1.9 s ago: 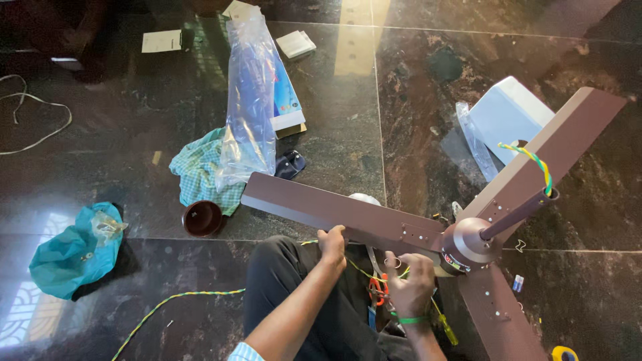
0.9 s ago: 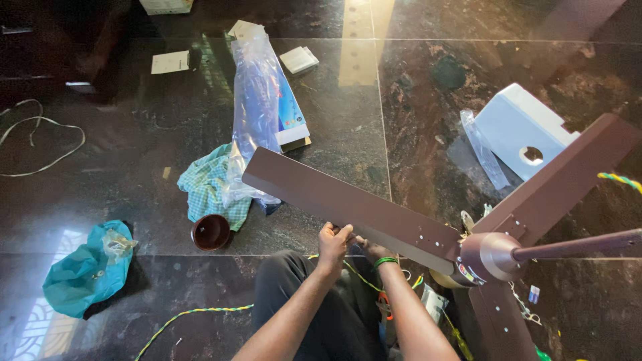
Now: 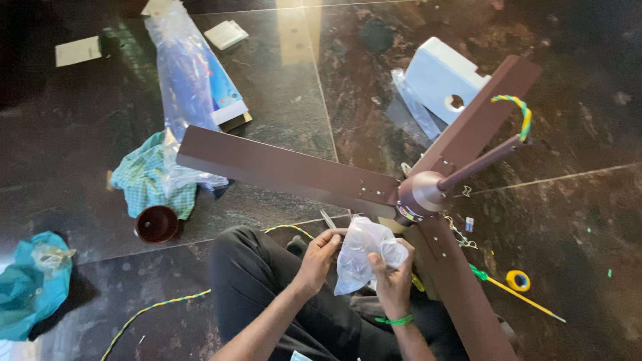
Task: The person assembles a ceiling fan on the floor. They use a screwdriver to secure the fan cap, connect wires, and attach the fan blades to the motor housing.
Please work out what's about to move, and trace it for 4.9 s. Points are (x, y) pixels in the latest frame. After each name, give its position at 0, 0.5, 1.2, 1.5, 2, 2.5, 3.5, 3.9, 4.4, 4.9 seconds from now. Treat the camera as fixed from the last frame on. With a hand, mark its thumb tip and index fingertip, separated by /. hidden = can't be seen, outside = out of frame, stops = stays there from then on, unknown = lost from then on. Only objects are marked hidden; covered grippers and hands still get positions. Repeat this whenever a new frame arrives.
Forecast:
metallic brown fan canopy cup: (363, 255) (387, 267) (384, 264) (394, 269) (384, 281) (385, 277) (375, 232) (385, 263) (409, 281) (410, 282)
small translucent white plastic bag: (367, 255) (398, 275) (401, 271) (416, 278) (412, 289) (422, 287) (512, 246) outside stops
left hand: (336, 237)/(350, 234) (360, 247)/(378, 249) (375, 270)/(383, 252) (354, 252)/(370, 251) (362, 269)/(379, 257) (345, 245)/(375, 252) (345, 225)/(352, 216) (364, 241)/(371, 240) (368, 243)/(384, 224) (371, 250)/(392, 249)
right hand: (373, 255)/(392, 240) (421, 253)/(430, 253) (412, 248)/(421, 249) (440, 255)/(454, 262) (420, 266)/(394, 258) (416, 262)/(411, 260) (498, 246)/(514, 245) (395, 285)/(399, 249) (378, 300)/(437, 280) (384, 296)/(446, 293)

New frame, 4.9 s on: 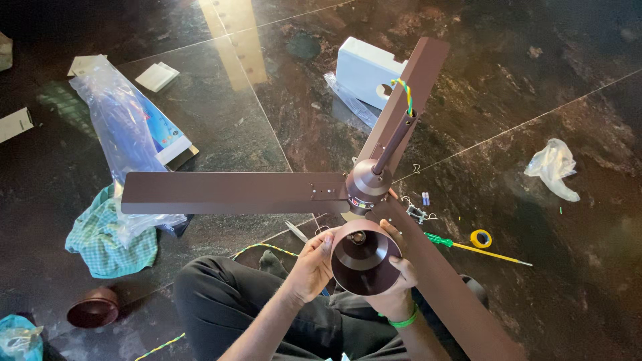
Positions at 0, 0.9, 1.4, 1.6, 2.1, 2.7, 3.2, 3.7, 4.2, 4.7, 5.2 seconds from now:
metallic brown fan canopy cup: (365, 257) (336, 218) (320, 208) (317, 207) (326, 203) (347, 198) (357, 205) (357, 210) (356, 215) stops
short yellow-handled screwdriver: (384, 259) (384, 259) (384, 259) (384, 259) (360, 242) (405, 207) (411, 236) (369, 247) (382, 260) (383, 261) (389, 261)
left hand: (326, 237)/(347, 231) (351, 257)/(316, 188) (335, 237)/(300, 186) (329, 235)/(293, 187) (331, 232)/(308, 193) (323, 223)/(313, 191) (330, 223)/(330, 213) (338, 228)/(334, 221) (343, 235)/(335, 228) (347, 236)/(339, 230) (353, 244)/(341, 233)
right hand: (345, 275)/(392, 257) (371, 238)/(358, 216) (325, 280)/(333, 250) (353, 254)/(359, 237) (361, 249)/(363, 240) (369, 209)/(390, 211) (378, 232)/(392, 240) (362, 254)/(374, 243) (374, 255)/(376, 245) (372, 256)/(375, 246) (382, 257)/(377, 247)

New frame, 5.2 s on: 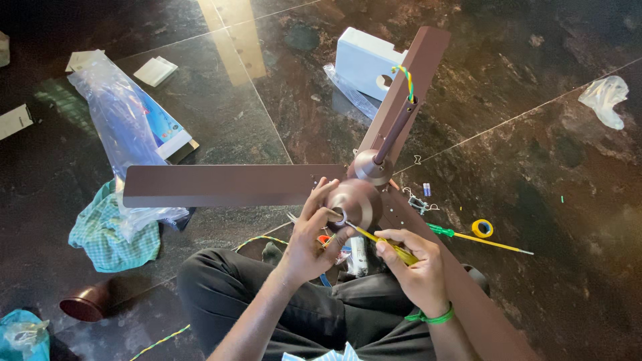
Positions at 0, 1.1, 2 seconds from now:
metallic brown fan canopy cup: (353, 206) (342, 193) (341, 194)
short yellow-handled screwdriver: (387, 246) (373, 246) (376, 251)
left hand: (352, 233)/(340, 222) (358, 236)/(340, 237) (361, 239)/(345, 236)
right hand: (381, 245)/(376, 236) (376, 258)/(371, 246) (368, 261)/(376, 248)

